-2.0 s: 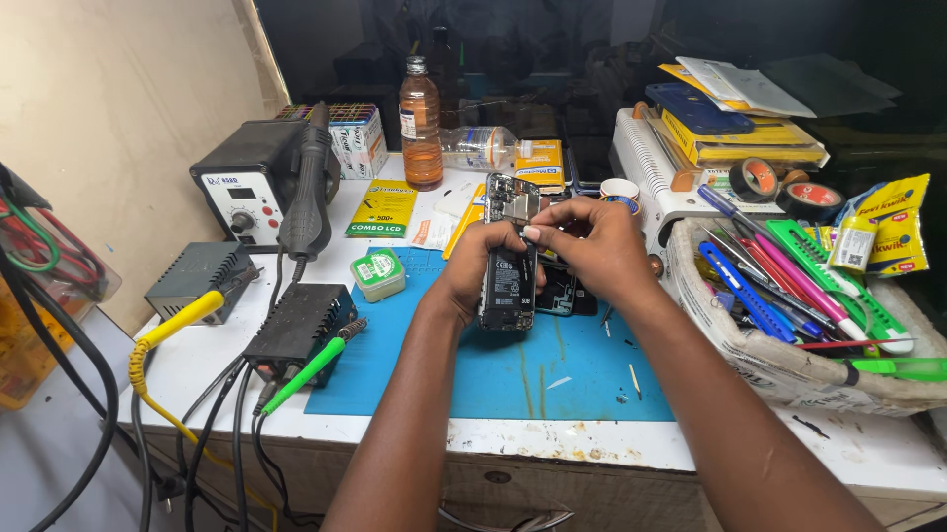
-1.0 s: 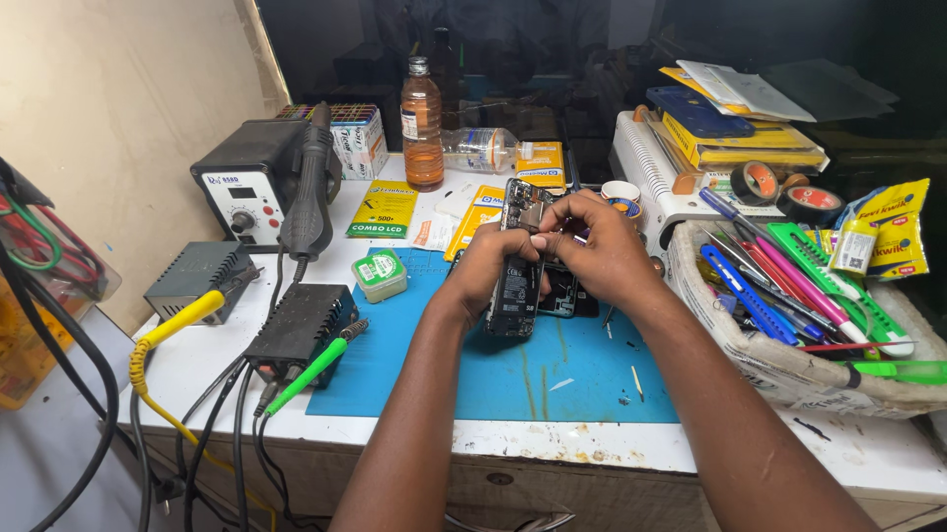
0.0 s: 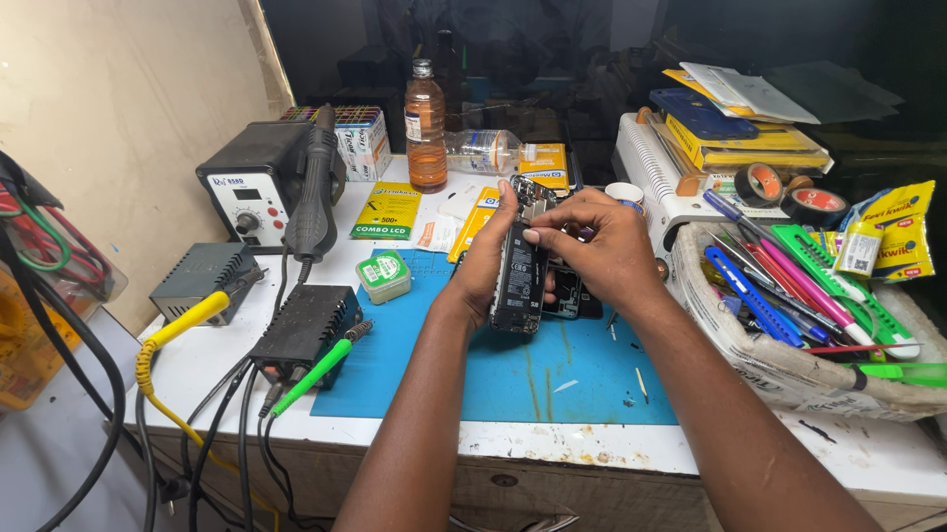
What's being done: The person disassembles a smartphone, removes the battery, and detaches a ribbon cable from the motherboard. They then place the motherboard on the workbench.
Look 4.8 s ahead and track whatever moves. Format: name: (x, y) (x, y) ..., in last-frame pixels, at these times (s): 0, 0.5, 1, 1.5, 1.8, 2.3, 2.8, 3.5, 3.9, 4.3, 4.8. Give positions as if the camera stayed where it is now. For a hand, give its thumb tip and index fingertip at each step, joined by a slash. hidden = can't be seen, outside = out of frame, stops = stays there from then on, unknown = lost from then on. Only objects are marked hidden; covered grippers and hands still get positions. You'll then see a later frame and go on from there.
opened smartphone with black battery: (521, 259) (525, 265) (519, 262) (515, 254) (502, 245) (460, 237) (468, 231) stops
flat black ribbon cable: (537, 275) (536, 281) (537, 276) (536, 273) (525, 255) (481, 243) (484, 244) (490, 241) (492, 240) (495, 241) (497, 206)
phone motherboard with metal shields: (534, 205) (541, 209) (530, 207) (511, 199) (487, 194) (424, 198) (441, 188) (440, 186) (448, 182) (449, 181) (435, 186)
left hand: (504, 182)/(557, 232) (517, 190)/(566, 241) (510, 188)/(557, 236) (515, 202)/(550, 219) (492, 194)/(519, 188) (442, 197)/(459, 187) (460, 195)/(460, 177) (459, 192)/(465, 168) (464, 192)/(472, 167) (465, 195)/(476, 169) (452, 194)/(462, 175)
right hand: (533, 239)/(536, 225) (535, 245)/(541, 234) (529, 244)/(529, 226) (533, 247)/(530, 214) (552, 218)/(547, 209) (509, 271)/(513, 260) (510, 274)/(516, 266) (509, 271)/(519, 271) (509, 273)/(520, 270) (512, 276)/(522, 279) (525, 245)/(532, 244)

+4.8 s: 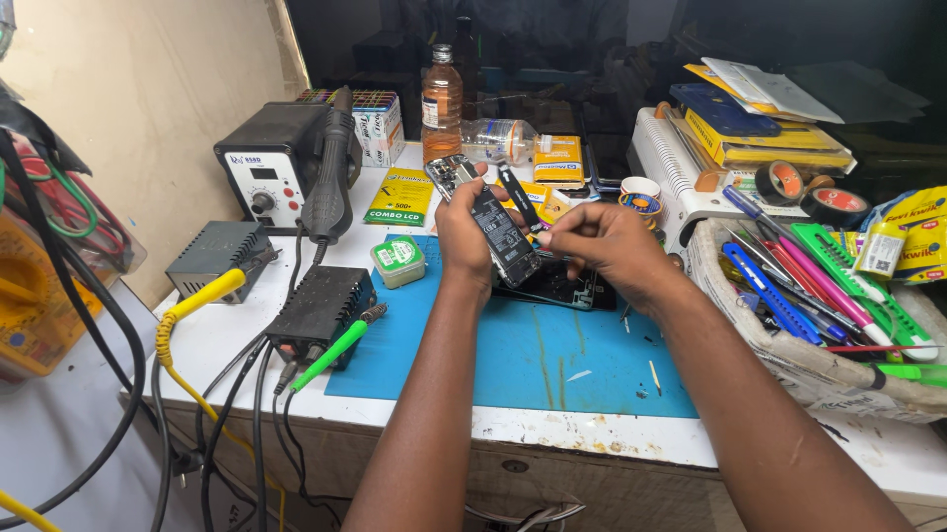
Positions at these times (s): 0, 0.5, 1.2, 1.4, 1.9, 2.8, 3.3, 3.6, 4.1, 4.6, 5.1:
opened smartphone with black battery: (487, 223) (506, 228) (504, 211) (509, 209) (510, 202) stops
flat black ribbon cable: (519, 198) (515, 211) (527, 210) (538, 215) (540, 221) (540, 214) stops
phone motherboard with metal shields: (456, 176) (483, 183) (478, 164) (486, 156) (493, 150) (484, 148) stops
left hand: (474, 184)/(482, 166) (470, 158)/(513, 176) (518, 193)/(511, 140) (529, 192)/(529, 131) (533, 196)/(541, 122) (525, 189)/(527, 117) stops
right hand: (546, 238)/(553, 238) (558, 221)/(553, 204) (576, 194)/(560, 223) (575, 191)/(566, 225) (589, 194)/(572, 220) (582, 206)/(570, 231) (581, 210)/(580, 232) (584, 211)/(580, 228) (584, 209)/(582, 228) (586, 208)/(578, 222) (593, 201)/(581, 226)

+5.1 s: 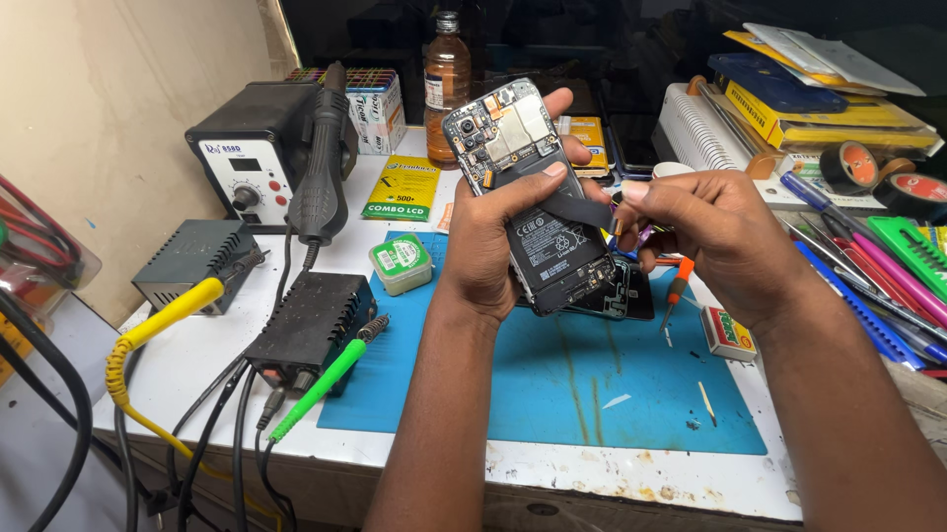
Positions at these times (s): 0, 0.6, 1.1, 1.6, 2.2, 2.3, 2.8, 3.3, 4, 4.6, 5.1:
opened smartphone with black battery: (528, 199) (529, 199) (486, 215) (531, 246) (565, 251) (566, 254) (569, 259) (569, 268) (570, 266) (579, 272) (568, 256)
flat black ribbon cable: (573, 208) (569, 207) (593, 156) hidden hidden hidden hidden hidden hidden hidden hidden
phone motherboard with metal shields: (505, 132) (500, 133) (440, 163) (520, 180) (569, 186) (571, 187) (582, 195) (586, 203) (585, 201) (597, 206) (574, 190)
left hand: (558, 174)/(559, 94) (554, 170)/(555, 93) (468, 151)/(487, 132) (456, 152)/(562, 166) (578, 223)/(611, 227) (576, 227)/(609, 230) (583, 238)/(614, 241) (586, 247)/(612, 253) (583, 241)/(611, 251) (617, 234)/(619, 247) (604, 217)/(605, 211)
right hand: (640, 196)/(622, 228) (615, 229)/(611, 236) (638, 182)/(632, 185) (587, 255)/(588, 244) (620, 200)/(617, 165) (620, 199)/(615, 167) (632, 194)/(619, 177) (637, 206)/(622, 202) (635, 211)/(620, 189) (622, 204)/(634, 207) (629, 198)/(628, 188)

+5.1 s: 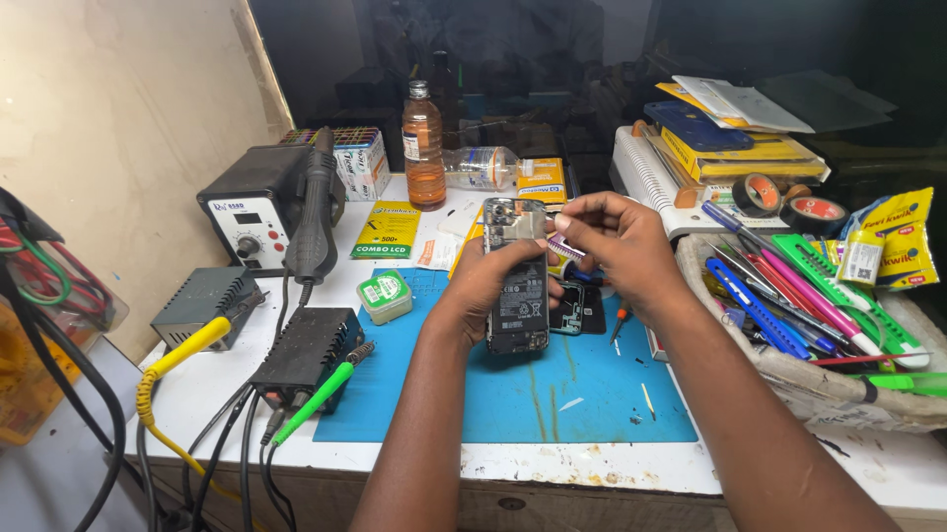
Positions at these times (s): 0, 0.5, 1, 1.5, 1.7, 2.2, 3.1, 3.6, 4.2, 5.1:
phone motherboard with metal shields: (516, 223) (509, 220) (518, 223) (519, 225) (525, 229) (538, 227) stops
left hand: (539, 243)/(545, 238) (542, 244)/(544, 223) (550, 251)/(549, 241) (549, 250)/(545, 246) (550, 256)/(550, 250) (546, 240)/(564, 253) (532, 253)/(558, 262) stops
right hand: (560, 227)/(562, 218) (545, 243)/(544, 235) (556, 238)/(549, 237) (554, 230)/(546, 209) (555, 227)/(554, 216) (567, 219)/(567, 223) (563, 220)/(561, 227) (544, 232)/(550, 224) (546, 228)/(552, 217) (553, 225)/(546, 213)

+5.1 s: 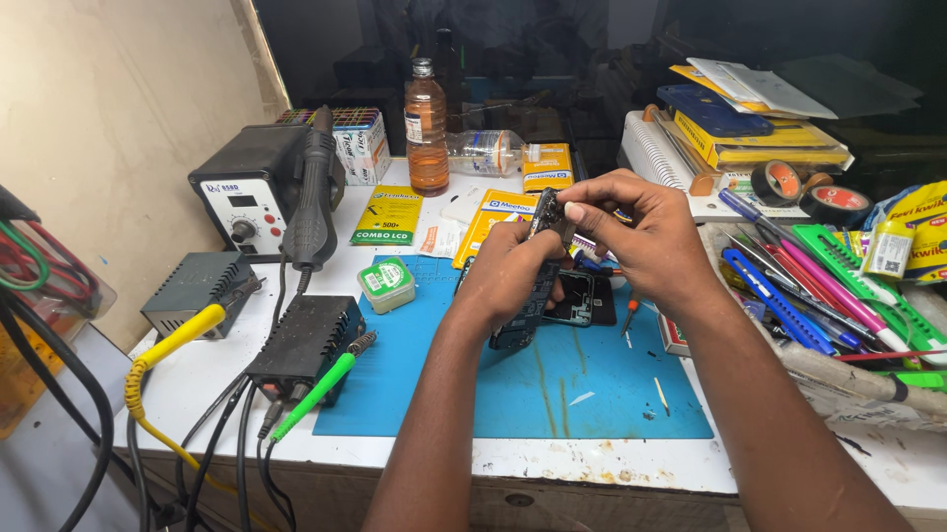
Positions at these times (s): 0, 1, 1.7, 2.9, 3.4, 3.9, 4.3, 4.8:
opened smartphone with black battery: (530, 273) (533, 271) (532, 272) (527, 234) stops
phone motherboard with metal shields: (552, 217) (553, 218) (559, 218) (538, 198) stops
left hand: (557, 243)/(568, 257) (551, 242)/(566, 249) (553, 245)/(565, 259) (539, 227)/(523, 185) (545, 230)/(520, 184) (540, 229)/(522, 185) (540, 231)/(520, 186) (539, 219)/(523, 181)
right hand: (570, 214)/(563, 202) (577, 205)/(580, 203) (586, 202)/(583, 201) (549, 224)/(544, 211) (550, 222)/(548, 213) (550, 223)/(545, 214) (550, 225)/(545, 216) (557, 215)/(554, 203)

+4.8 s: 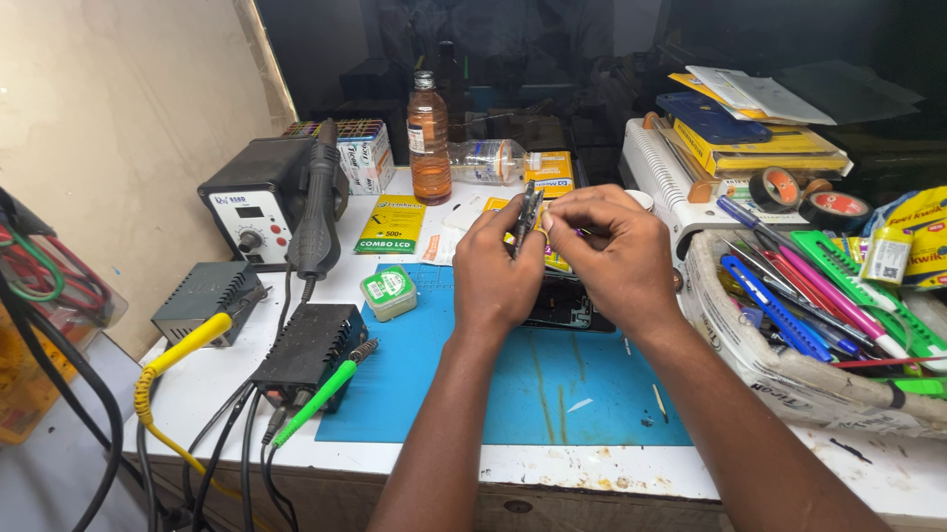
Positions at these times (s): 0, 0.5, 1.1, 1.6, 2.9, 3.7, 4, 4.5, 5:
opened smartphone with black battery: (521, 241) (529, 271) (527, 273) (524, 273) (508, 262) (505, 266) (513, 272) (507, 277) (514, 278)
phone motherboard with metal shields: (533, 207) (541, 214) (551, 217) (558, 217) (593, 181) (596, 184) (592, 187) (583, 194) (580, 196)
left hand: (535, 226)/(519, 189) (539, 238)/(551, 242) (545, 247)/(552, 246) (549, 247)/(552, 242) (432, 185)/(536, 200) (489, 232)/(482, 229) (487, 236)/(484, 237) (478, 240)/(453, 235) (467, 247)/(451, 243)
right hand: (551, 223)/(549, 211) (564, 212)/(563, 197) (581, 200)/(574, 203) (585, 195)/(575, 197) (628, 174)/(616, 179) (631, 177)/(622, 182) (627, 180)/(620, 184) (614, 183)/(610, 187) (611, 184)/(607, 190)

